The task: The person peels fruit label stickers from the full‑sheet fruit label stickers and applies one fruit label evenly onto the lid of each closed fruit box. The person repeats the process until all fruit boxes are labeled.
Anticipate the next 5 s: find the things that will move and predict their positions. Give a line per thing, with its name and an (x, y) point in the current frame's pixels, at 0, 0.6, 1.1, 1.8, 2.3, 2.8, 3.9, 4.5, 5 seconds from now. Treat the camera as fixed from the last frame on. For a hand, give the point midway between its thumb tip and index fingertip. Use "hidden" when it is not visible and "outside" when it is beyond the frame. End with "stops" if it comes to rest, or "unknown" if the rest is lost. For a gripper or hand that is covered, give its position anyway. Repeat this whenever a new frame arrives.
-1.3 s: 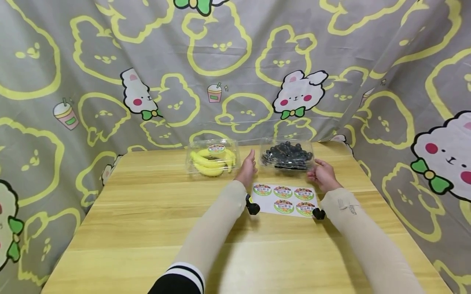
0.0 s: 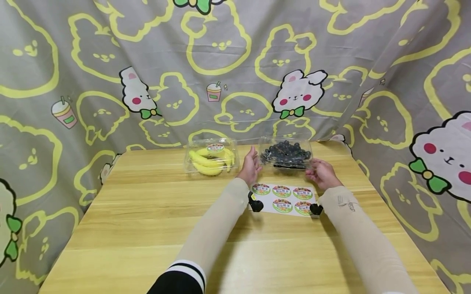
clear plastic box of dark grapes: (286, 155) (285, 155) (285, 155) (285, 156) (284, 155) (283, 154) (279, 157) (275, 163) (268, 168)
right hand: (314, 161) (312, 161) (311, 161) (311, 162) (311, 161) (311, 162) (309, 167) (307, 174) (301, 178)

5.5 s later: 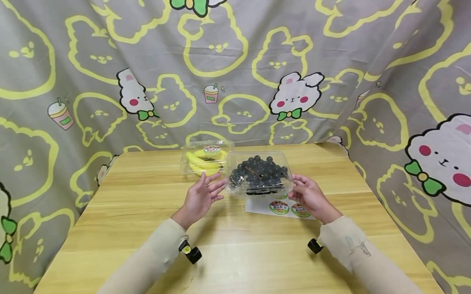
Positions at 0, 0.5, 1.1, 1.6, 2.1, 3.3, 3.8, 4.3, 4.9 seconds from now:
clear plastic box of dark grapes: (259, 173) (253, 179) (242, 185) (235, 189) (229, 189) (219, 192) stops
left hand: (213, 173) (204, 178) (195, 185) (187, 189) (182, 190) (171, 192) (170, 193) stops
right hand: (292, 184) (287, 188) (277, 194) (267, 198) (261, 199) (251, 202) (248, 203) stops

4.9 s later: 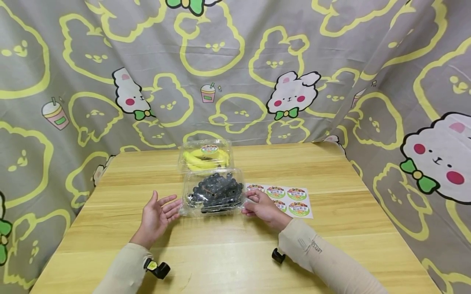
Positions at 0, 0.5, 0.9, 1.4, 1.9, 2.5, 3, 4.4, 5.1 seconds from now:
left hand: (165, 194) (164, 194) (164, 194) (167, 197) (160, 198) (185, 196) (229, 203) (260, 204) unknown
right hand: (244, 201) (243, 203) (244, 201) (250, 198) (259, 199) (271, 193) (273, 193) (272, 204) (276, 201)

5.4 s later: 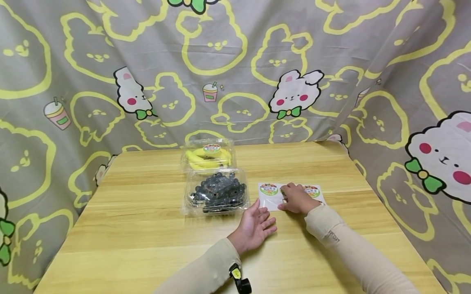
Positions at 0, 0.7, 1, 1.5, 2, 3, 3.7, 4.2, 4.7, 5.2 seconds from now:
left hand: (264, 207) (276, 206) stops
right hand: (281, 198) (281, 199) (280, 200) (282, 201) (284, 201) (287, 202) (293, 197) (295, 196) stops

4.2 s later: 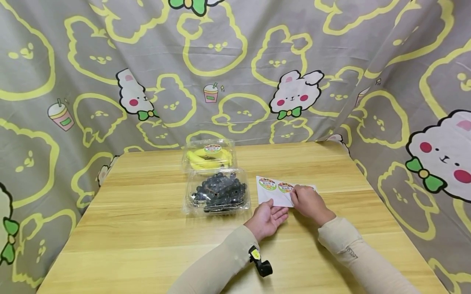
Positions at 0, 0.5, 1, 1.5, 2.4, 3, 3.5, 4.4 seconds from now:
round fruit label sticker: hidden (295, 198) (296, 197) (296, 196) (296, 194) (299, 194) (301, 192) (302, 191)
right hand: (295, 196) (296, 196) (299, 195) (301, 193) (305, 190) (309, 188) (311, 187) (311, 185)

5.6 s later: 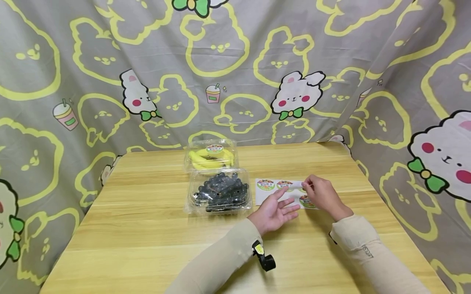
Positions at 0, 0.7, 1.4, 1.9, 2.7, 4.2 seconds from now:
round fruit label sticker: (298, 189) (295, 188) (296, 186) (297, 191) (296, 193) (276, 175)
left hand: (288, 189) (291, 185) (291, 187) (293, 189) (289, 187) (272, 172)
right hand: (306, 186) (303, 189) (305, 181) (302, 182) (302, 184) (286, 173)

